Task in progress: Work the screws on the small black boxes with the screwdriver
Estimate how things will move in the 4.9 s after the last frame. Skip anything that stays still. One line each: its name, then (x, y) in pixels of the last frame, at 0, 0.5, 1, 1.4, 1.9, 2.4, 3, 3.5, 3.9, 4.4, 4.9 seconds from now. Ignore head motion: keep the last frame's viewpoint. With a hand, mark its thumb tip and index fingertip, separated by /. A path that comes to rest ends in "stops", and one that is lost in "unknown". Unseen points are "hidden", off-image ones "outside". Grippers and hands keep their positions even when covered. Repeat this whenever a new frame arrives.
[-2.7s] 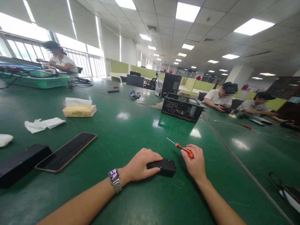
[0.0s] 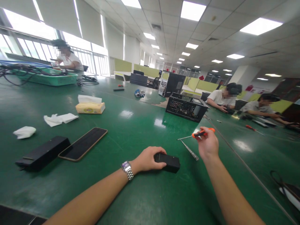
orange and black screwdriver: (197, 134) (187, 142) (185, 144) (183, 143) (186, 143) (182, 147) (179, 149) (174, 151) stops
right hand: (204, 129)/(203, 130) (195, 126)/(188, 137) (192, 129)/(189, 134) (190, 127)/(190, 133) (191, 126)/(190, 131) (190, 128)/(191, 137) (188, 129)/(187, 139) (178, 133)/(175, 141) (181, 131)/(177, 137) (183, 132)/(180, 139) (181, 133)/(181, 138)

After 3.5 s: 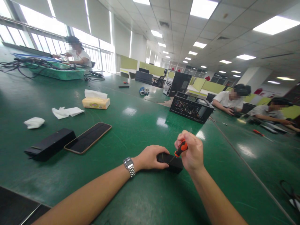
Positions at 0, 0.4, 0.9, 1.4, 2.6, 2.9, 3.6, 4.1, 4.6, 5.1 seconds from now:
orange and black screwdriver: (179, 151) (182, 151) (184, 151) (181, 150) (185, 150) (183, 150) (180, 153) (182, 151) (188, 153) (206, 158)
right hand: (185, 133)/(180, 141) (187, 131)/(182, 137) (189, 132)/(185, 139) (187, 133)/(186, 138) (191, 132)/(186, 139) (191, 130)/(187, 140) (185, 136)/(187, 145) (192, 131)/(187, 140) (188, 136)/(180, 145) (202, 159)/(204, 158)

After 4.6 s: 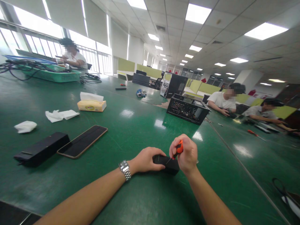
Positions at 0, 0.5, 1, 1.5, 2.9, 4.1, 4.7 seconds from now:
orange and black screwdriver: (176, 154) (196, 160) (190, 151) stops
clear-handled tester screwdriver: hidden (188, 151) (191, 154) (194, 171) (196, 163) (196, 164) (198, 165)
right hand: (183, 137)/(175, 147) (198, 160)/(200, 159) (191, 159)/(192, 156) (203, 156)/(203, 166) (205, 155)/(205, 163) (207, 156)/(207, 162) (211, 160)/(206, 156)

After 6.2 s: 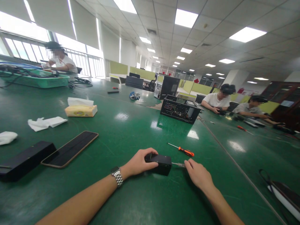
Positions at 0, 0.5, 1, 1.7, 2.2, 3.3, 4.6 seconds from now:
small black box: (158, 164) (157, 163) (155, 160) (162, 165) (162, 165) (163, 166) (173, 166)
left hand: (157, 165)/(158, 157) (155, 163)/(157, 156) (156, 156)/(156, 153) (160, 170)/(160, 159) (160, 170)/(160, 159) (156, 154)/(157, 153) (176, 180)/(173, 158)
right hand: (186, 161)/(188, 170) (184, 161)/(187, 172) (185, 158)/(190, 171) (177, 165)/(181, 171) (178, 164)/(182, 171) (171, 177)/(174, 176) (185, 167)/(187, 171)

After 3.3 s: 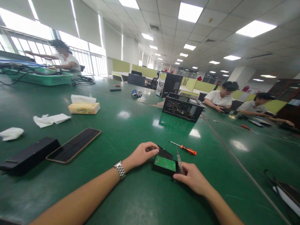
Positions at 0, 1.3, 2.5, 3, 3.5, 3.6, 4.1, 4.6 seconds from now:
small black box: (165, 164) (175, 164) (93, 115) (83, 121) (67, 129) stops
small black box: (30, 156) (30, 156) (30, 156) (30, 156) (76, 143) (108, 150) (161, 166) (161, 166)
orange and black screwdriver: (185, 148) (185, 148) (185, 148) (185, 148) (184, 150) (183, 150) (199, 138) (180, 144)
clear-handled tester screwdriver: (180, 162) (186, 161) (182, 158) stops
left hand: (158, 151)/(159, 150) (178, 178)/(174, 156) (101, 113)/(95, 108) unknown
right hand: (173, 175)/(175, 174) (187, 165)/(189, 169) (185, 163)/(188, 167) (183, 160)/(189, 164) (192, 151)/(191, 150) (189, 153)/(189, 150) (208, 125)/(204, 129) (186, 128)/(181, 137)

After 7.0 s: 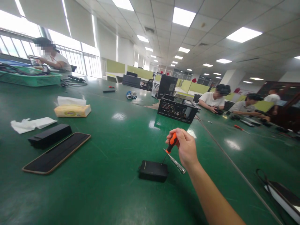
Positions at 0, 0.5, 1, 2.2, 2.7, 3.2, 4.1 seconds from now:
small black box: (154, 171) (154, 171) (153, 173) (156, 171) (158, 170) (159, 172) (160, 172)
orange and black screwdriver: (170, 146) (172, 145) (177, 143) (170, 158) (178, 146) (176, 149) (179, 152)
right hand: (177, 129)/(170, 134) (177, 128)/(174, 132) (184, 137)/(183, 141) (173, 164)/(175, 163) (179, 150)/(179, 153) (177, 146)/(175, 150) (180, 139)/(182, 142)

